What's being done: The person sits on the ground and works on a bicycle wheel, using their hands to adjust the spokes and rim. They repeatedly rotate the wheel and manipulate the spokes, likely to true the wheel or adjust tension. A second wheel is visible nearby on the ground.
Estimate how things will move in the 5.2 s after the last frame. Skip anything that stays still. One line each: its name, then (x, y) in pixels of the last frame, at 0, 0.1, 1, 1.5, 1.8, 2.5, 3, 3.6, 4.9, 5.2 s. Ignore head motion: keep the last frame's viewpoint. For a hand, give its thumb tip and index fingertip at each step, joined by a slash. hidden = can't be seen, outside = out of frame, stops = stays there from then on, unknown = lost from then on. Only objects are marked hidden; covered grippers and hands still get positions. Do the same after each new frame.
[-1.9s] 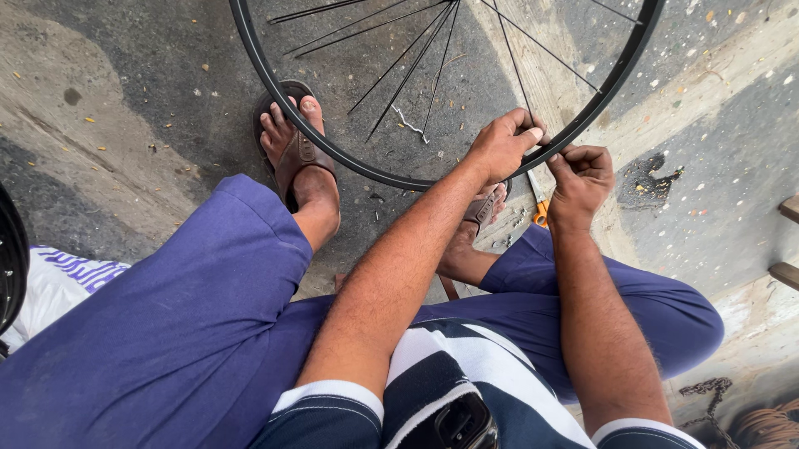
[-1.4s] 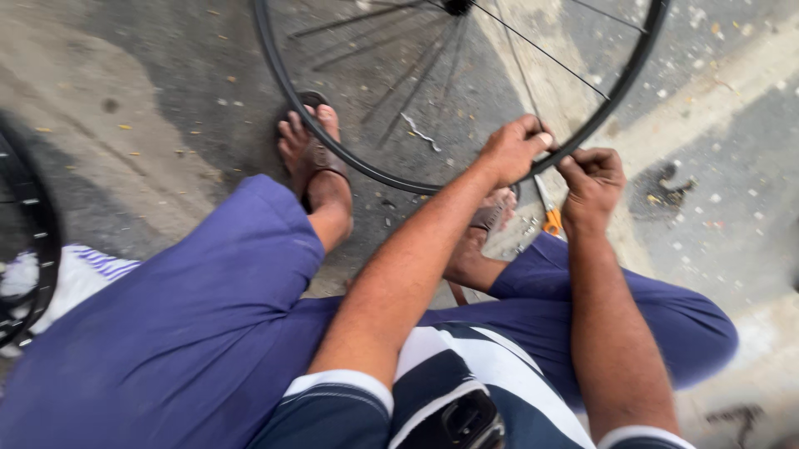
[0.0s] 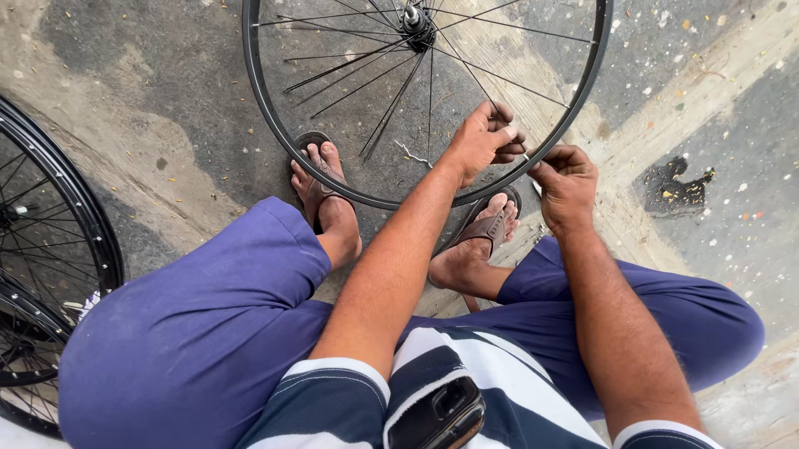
partly laced black bicycle wheel: (421, 31) (419, 28) (419, 14) (417, 19) (419, 28) (418, 31) (420, 37) (420, 36) stops
left hand: (513, 128)/(508, 118) (510, 132)/(505, 122) (514, 117)/(510, 112) outside outside outside outside outside outside outside
right hand: (536, 162)/(547, 153) (539, 155)/(552, 149) (532, 150)/(526, 129) (523, 156)/(517, 133) (528, 160)/(522, 138) (524, 163)/(518, 146) (523, 168)/(517, 150) (522, 170)/(516, 149) stops

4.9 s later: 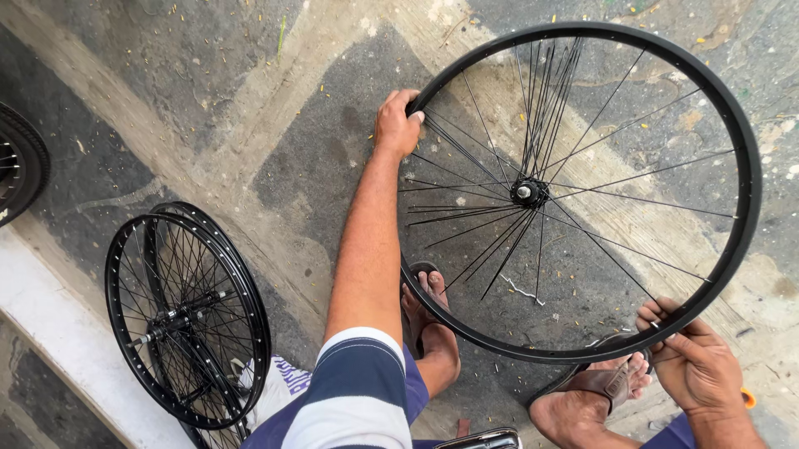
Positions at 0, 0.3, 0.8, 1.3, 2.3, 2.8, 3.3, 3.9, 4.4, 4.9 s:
partly laced black bicycle wheel: (533, 193) (534, 190) (532, 192) (533, 192) (532, 196) (540, 186) (534, 202) (534, 206) (531, 210) (526, 212)
left hand: (421, 114)/(418, 94) (424, 108)/(417, 91) (423, 110)/(414, 98) (423, 110)/(418, 99) (430, 107)/(414, 104) (410, 96)/(401, 91) (424, 88)/(415, 68) (455, 70)/(468, 49) (502, 60)/(524, 31) (575, 42)/(617, 17)
right hand: (668, 334)/(662, 303) (669, 332)/(663, 302) (668, 335)/(663, 304) (666, 333)/(659, 302) (665, 338)/(663, 305) (666, 330)/(669, 308) (666, 341)/(664, 312) (666, 351)/(663, 321) (658, 354)/(655, 325) (644, 358)/(644, 327)

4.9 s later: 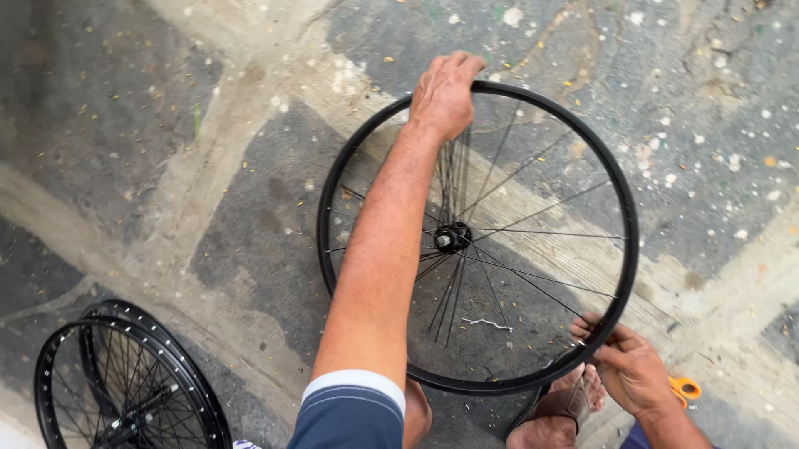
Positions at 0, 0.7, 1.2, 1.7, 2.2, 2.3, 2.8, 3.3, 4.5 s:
left hand: (454, 86)/(482, 61) (566, 118)/(569, 128) (566, 114)/(575, 119) (589, 238)/(610, 232) (576, 337)/(584, 333) (577, 341)/(582, 337) (573, 348)/(585, 352) (570, 343)/(583, 353) (587, 360)/(588, 340)
right hand: (594, 348)/(587, 318) (587, 345)/(581, 316) (589, 345)/(584, 318) (595, 357)/(589, 331) (604, 360)/(602, 329) (602, 360)/(601, 331) (594, 355)/(600, 326) (596, 358)/(602, 328) (596, 359)/(604, 354)

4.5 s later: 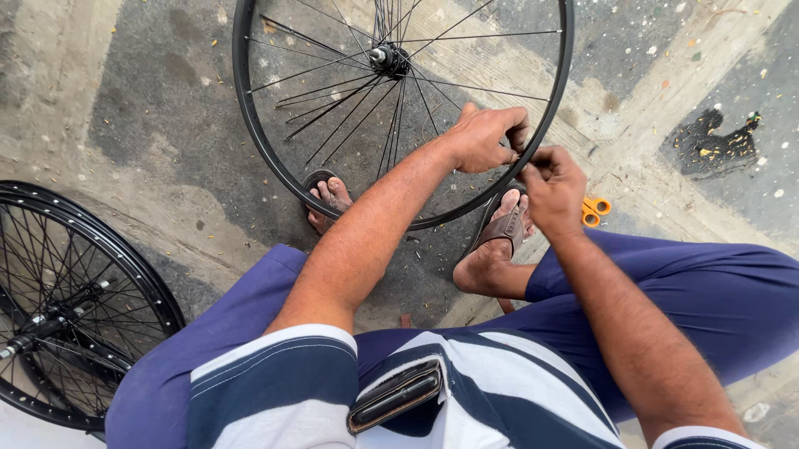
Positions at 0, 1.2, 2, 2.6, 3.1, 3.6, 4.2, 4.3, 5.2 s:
partly laced black bicycle wheel: (392, 60) (397, 67) (401, 61) (389, 73) (386, 73) (389, 73) stops
left hand: (516, 161)/(517, 141) (529, 158)/(529, 141) (515, 149)/(505, 148) (516, 148)/(520, 146) (513, 145)/(519, 146) (503, 138)/(521, 145) (518, 149)/(527, 117) (515, 158)/(521, 142) (529, 153)/(525, 148)
right hand: (523, 163)/(530, 157) (528, 172)/(530, 166) (535, 164)/(534, 156) (537, 151)/(534, 144) (535, 152)/(533, 145) (538, 151)/(536, 145) (538, 152)/(549, 147) (536, 153)/(548, 147) (549, 150)/(555, 142)

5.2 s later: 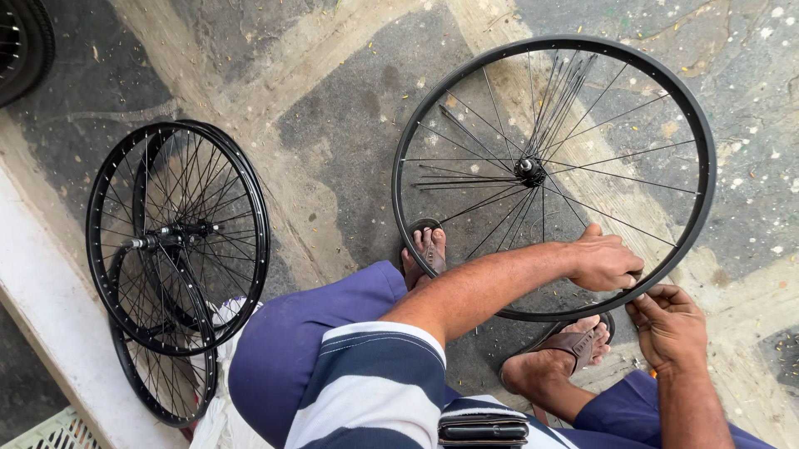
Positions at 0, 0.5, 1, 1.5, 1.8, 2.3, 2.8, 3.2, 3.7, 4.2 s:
partly laced black bicycle wheel: (533, 172) (537, 169) (542, 166) (533, 172) (532, 172) (533, 172) (535, 175) (520, 172) (556, 172) (560, 168)
left hand: (630, 285)/(625, 280) (637, 286)/(641, 275) (632, 274)/(616, 264) (642, 260)/(645, 238) (640, 218)/(640, 198) (434, 100)/(436, 79) (435, 101)/(438, 83) (522, 83)/(527, 73) (644, 273)/(639, 266) (646, 272)/(655, 255)
right hand: (642, 293)/(650, 289) (650, 290)/(661, 284) (653, 289)/(658, 279) (646, 290)/(641, 269) (649, 292)/(634, 274) (649, 295)/(634, 281) (653, 297)/(641, 284) (639, 290)/(624, 273) (655, 295)/(662, 278) (658, 287)/(662, 277)

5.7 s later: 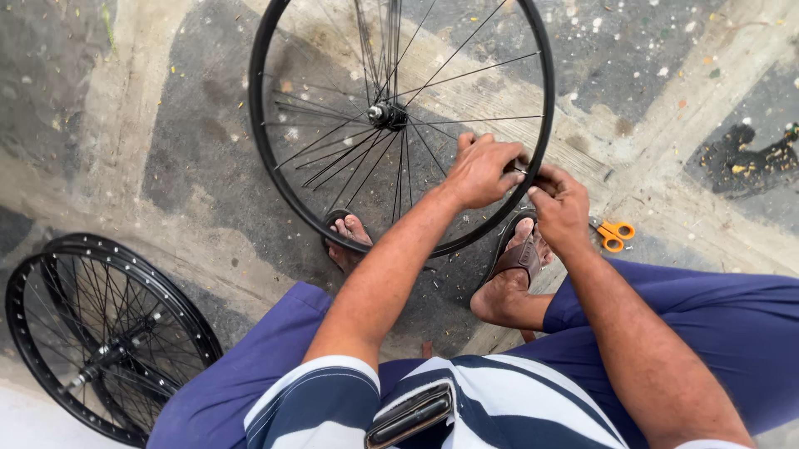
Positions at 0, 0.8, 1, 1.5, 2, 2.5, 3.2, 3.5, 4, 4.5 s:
partly laced black bicycle wheel: (391, 116) (375, 113) (371, 109) (371, 109) (387, 110) (385, 100) (381, 107) (380, 105) (379, 110) (379, 111)
left hand: (522, 178)/(521, 166) (519, 163)/(516, 161) (519, 158)/(521, 153) (514, 168)/(511, 163) (355, 47)/(346, 40) (250, 19)/outside outside outside outside outside
right hand: (531, 190)/(529, 168) (522, 189)/(524, 157) (518, 192)/(518, 153) (517, 191)/(520, 154) (513, 166)/(523, 150) (525, 154)/(533, 141) (519, 159)/(528, 148) (519, 159)/(528, 146) (515, 165)/(525, 150) (514, 167)/(526, 151)

